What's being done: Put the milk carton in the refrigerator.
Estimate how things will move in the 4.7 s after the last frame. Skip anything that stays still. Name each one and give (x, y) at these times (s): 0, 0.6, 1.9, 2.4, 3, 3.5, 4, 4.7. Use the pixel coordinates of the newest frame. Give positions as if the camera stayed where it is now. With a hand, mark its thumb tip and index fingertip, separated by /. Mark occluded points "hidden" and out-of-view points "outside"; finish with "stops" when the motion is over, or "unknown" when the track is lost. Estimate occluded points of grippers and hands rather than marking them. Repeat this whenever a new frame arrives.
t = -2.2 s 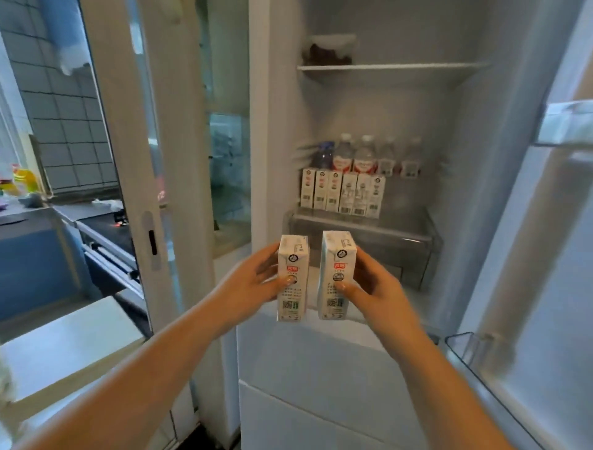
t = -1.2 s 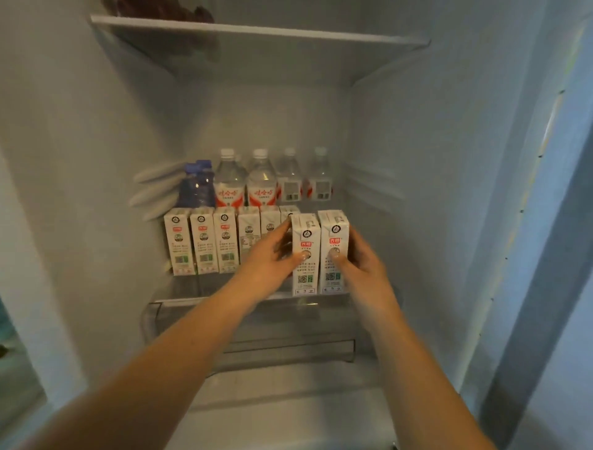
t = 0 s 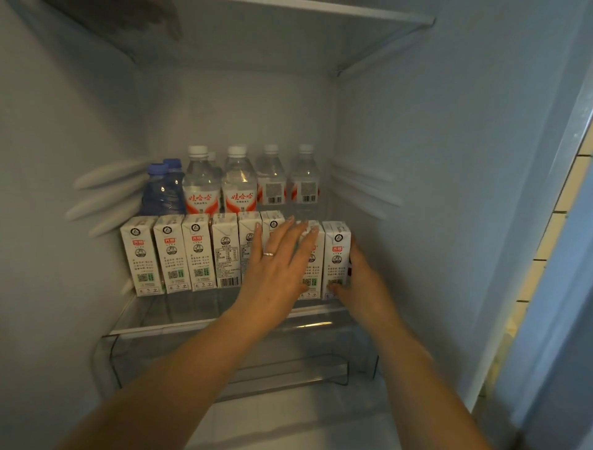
white milk carton: (311, 261) (302, 245) (297, 254) (297, 254) hidden hidden hidden hidden
white milk carton: (336, 260) (323, 245) (321, 254) (321, 254) hidden hidden hidden hidden
left hand: (301, 296)/(305, 230) (299, 261)/(301, 206) outside/(192, 394) outside unknown
right hand: (329, 285)/(335, 232) (316, 264)/(319, 219) (272, 433)/(277, 355) unknown

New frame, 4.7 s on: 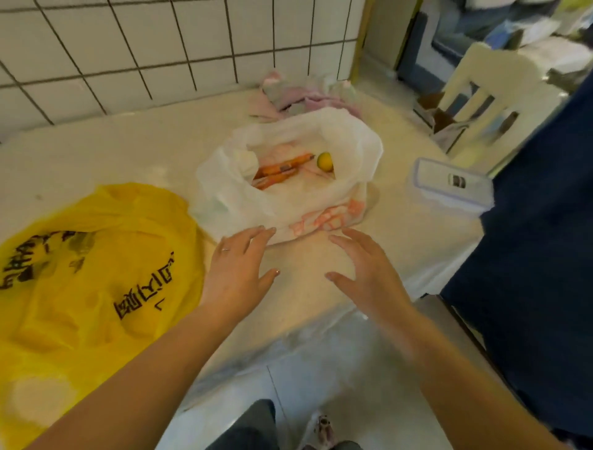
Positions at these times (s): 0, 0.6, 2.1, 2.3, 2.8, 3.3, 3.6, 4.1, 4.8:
white plastic bag with red print: (289, 176) (289, 176) (309, 189) (305, 189) (302, 191) (298, 174) (298, 180) (295, 184) (301, 191)
left hand: (276, 270)/(268, 228) (273, 202)/(261, 172) (248, 214)/(232, 200) (238, 220)/(222, 206) (229, 227)/(212, 209) (242, 232)/(242, 216) (225, 256)/(231, 231) (239, 261)/(230, 243) (230, 207)/(213, 181)
right hand: (327, 274)/(329, 234) (304, 183)/(296, 153) (219, 183)/(195, 186) (205, 180)/(181, 184) (206, 186)/(177, 178) (274, 231)/(251, 203) (289, 244)/(253, 225) (281, 256)/(256, 244) (237, 187)/(215, 180)

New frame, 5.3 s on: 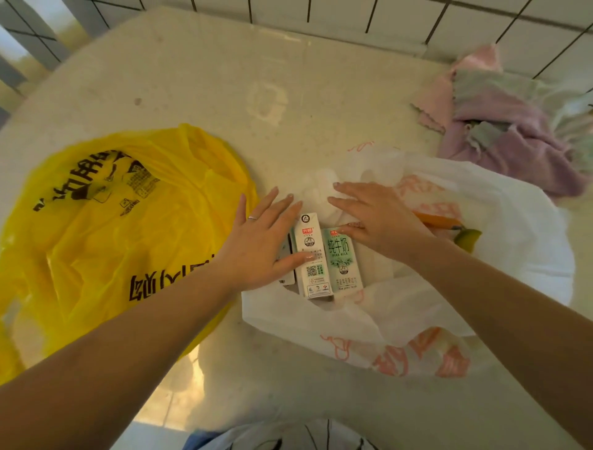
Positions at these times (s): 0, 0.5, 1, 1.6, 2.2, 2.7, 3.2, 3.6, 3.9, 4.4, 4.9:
white milk carton: (312, 255) (315, 258) (330, 289) (333, 319) (303, 322) hidden hidden hidden hidden hidden hidden
white milk carton: (344, 263) (342, 259) (360, 278) (367, 319) (362, 305) hidden hidden hidden hidden hidden hidden
left hand: (314, 252)/(299, 196) (326, 270)/(305, 207) (333, 319)/(334, 257) (338, 333)/(329, 284) (315, 326)/(266, 269) unknown
right hand: (338, 228)/(330, 195) (340, 286)/(328, 222) (352, 292)/(353, 240) (372, 329)/(341, 271) (352, 298)/(361, 252) unknown

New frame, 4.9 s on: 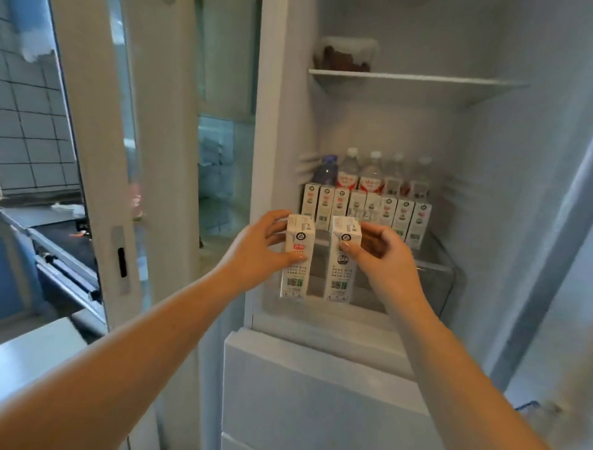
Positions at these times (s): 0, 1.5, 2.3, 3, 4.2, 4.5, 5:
white milk carton: (297, 256) (315, 203) (308, 199) (297, 206) hidden hidden hidden
white milk carton: (343, 260) (330, 207) (321, 204) (311, 209) hidden hidden hidden
left hand: (304, 260)/(295, 214) (326, 225)/(313, 195) (318, 219)/(303, 193) (323, 316)/(333, 294) unknown
right hand: (341, 244)/(352, 223) (323, 226)/(336, 195) (317, 222)/(329, 193) (349, 326)/(363, 299) unknown

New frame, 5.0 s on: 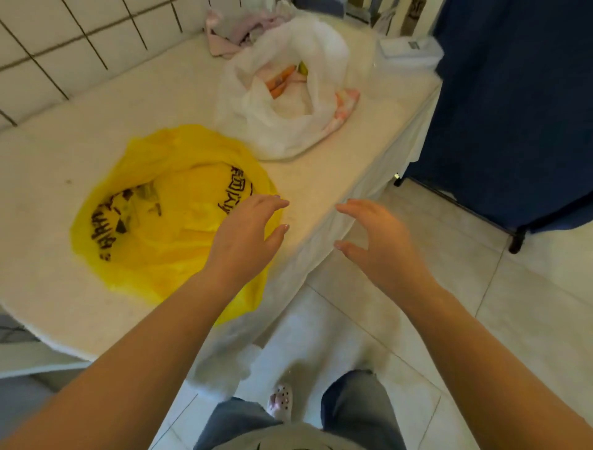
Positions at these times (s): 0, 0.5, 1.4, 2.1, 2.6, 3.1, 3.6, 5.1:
white milk carton: hidden hidden hidden (259, 157) (259, 157) (259, 157) (260, 151) (273, 133)
white milk carton: hidden hidden hidden (268, 124) (268, 124) (268, 124) (270, 123) (282, 96)
white plastic bag with red print: (287, 88) (287, 88) (301, 87) (297, 81) (285, 79) (290, 73) stops
left hand: (283, 227)/(284, 204) (325, 118)/(317, 104) (303, 105)/(275, 78) (287, 133)/(249, 140) (271, 130)/(237, 135) (262, 136)/(218, 130) (273, 137)/(228, 121) (293, 118)/(257, 109)
right hand: (335, 242)/(335, 203) (364, 114)/(353, 89) (297, 96)/(267, 88) (250, 107)/(239, 120) (208, 121)/(194, 125) (254, 114)/(237, 111) (273, 130)/(242, 118) (291, 109)/(264, 92)

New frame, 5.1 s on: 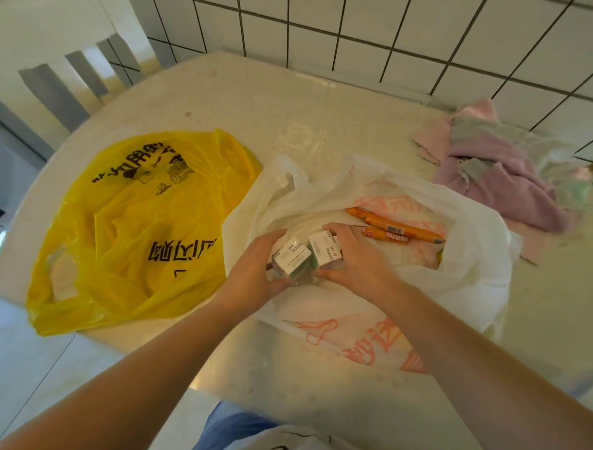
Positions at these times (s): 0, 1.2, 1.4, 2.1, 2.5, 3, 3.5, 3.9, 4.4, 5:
white milk carton: (291, 259) outside outside outside outside outside outside outside outside outside
white milk carton: (325, 251) outside outside hidden outside outside outside outside outside outside
left hand: (299, 280)/(285, 229) outside outside unknown
right hand: (314, 271)/(324, 224) outside outside unknown

